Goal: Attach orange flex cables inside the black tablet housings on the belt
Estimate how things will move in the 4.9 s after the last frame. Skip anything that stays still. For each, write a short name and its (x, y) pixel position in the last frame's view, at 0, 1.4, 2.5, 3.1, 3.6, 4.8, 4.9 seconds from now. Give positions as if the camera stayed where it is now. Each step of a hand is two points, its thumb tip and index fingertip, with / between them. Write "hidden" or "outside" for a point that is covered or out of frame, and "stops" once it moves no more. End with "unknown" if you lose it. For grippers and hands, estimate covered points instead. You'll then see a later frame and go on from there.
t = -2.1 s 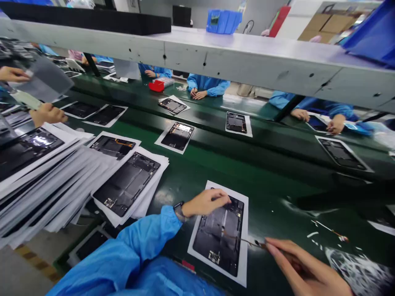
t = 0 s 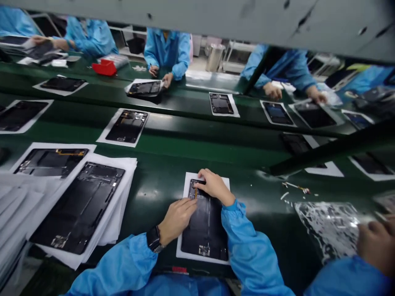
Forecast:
thin dark tweezers: hidden hidden (208, 215) (198, 213) (203, 215) stops
left hand: (193, 209)/(198, 207) (195, 212)/(198, 206) (187, 213)/(195, 207) (187, 216)/(191, 204) (186, 225)/(191, 216) (184, 220)/(191, 214) (183, 220)/(191, 214)
right hand: (196, 185)/(199, 179) (204, 181)/(202, 179) (207, 215)/(208, 211) (196, 214)/(194, 213) (201, 216)/(201, 214) stops

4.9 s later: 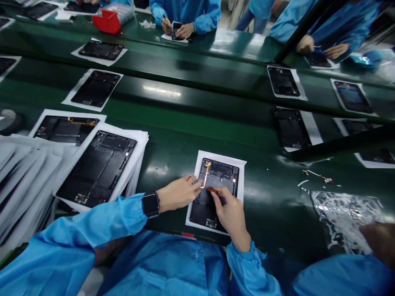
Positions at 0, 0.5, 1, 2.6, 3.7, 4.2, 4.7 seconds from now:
black tablet housing: (215, 195) (215, 195) (215, 195) (215, 197) hidden (167, 103) (167, 103)
black tablet housing: (292, 130) (292, 130) (292, 130) (292, 130) (292, 130) (267, 114) (247, 147)
white protective sheet: (215, 193) (215, 193) (215, 193) (217, 198) hidden (167, 104) (167, 104)
white protective sheet: (299, 132) (299, 132) (299, 132) (299, 132) (299, 132) (275, 119) (257, 150)
orange flex cable: (206, 175) (208, 175) (211, 175) (158, 93) stops
orange flex cable: hidden hidden hidden (262, 209) (279, 193) (278, 195) (296, 206)
thin dark tweezers: (214, 191) (206, 189) hidden (226, 219) hidden hidden hidden
left hand: (194, 195)/(202, 190) (195, 192)/(200, 175) (197, 199)/(201, 173) (214, 159)/(216, 156) unknown
right hand: (214, 193)/(212, 191) (206, 190)/(203, 189) (200, 189)/(198, 191) (236, 210)/(231, 209) outside/(381, 223) (392, 226)/(354, 218) (299, 209)/(306, 205)

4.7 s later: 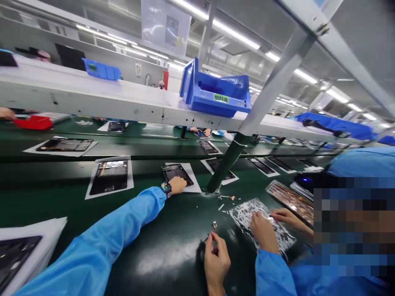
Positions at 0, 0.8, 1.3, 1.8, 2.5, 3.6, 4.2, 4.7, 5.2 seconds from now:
black tablet housing: (175, 195) (160, 267) stops
white protective sheet: (181, 195) (168, 263) stops
orange flex cable: (212, 230) (174, 251) (142, 236) (141, 234) (142, 235) (142, 235) stops
thin dark tweezers: hidden (191, 239) (151, 221) hidden hidden hidden hidden hidden hidden
right hand: (216, 233)/(219, 226) (182, 242)/(182, 237) (144, 227)/(144, 230) (144, 226)/(149, 223) (145, 228)/(153, 220) (147, 227)/(151, 219) (147, 227)/(152, 218) (147, 226)/(152, 218) (157, 223)/(149, 226)

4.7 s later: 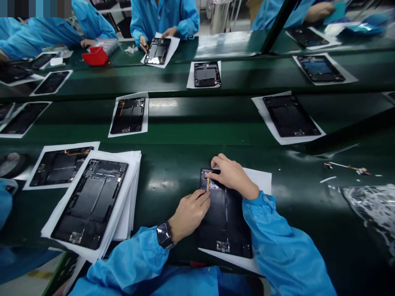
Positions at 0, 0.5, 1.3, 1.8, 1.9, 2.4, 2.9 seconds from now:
left hand: (208, 204)/(210, 200) (209, 209)/(210, 201) (198, 213)/(202, 184) (201, 217)/(203, 184) stops
right hand: (208, 174)/(214, 168) (223, 177)/(212, 176) (211, 206)/(208, 206) (208, 210)/(205, 206) (209, 211)/(205, 206) (206, 208)/(202, 208) (209, 207)/(206, 206)

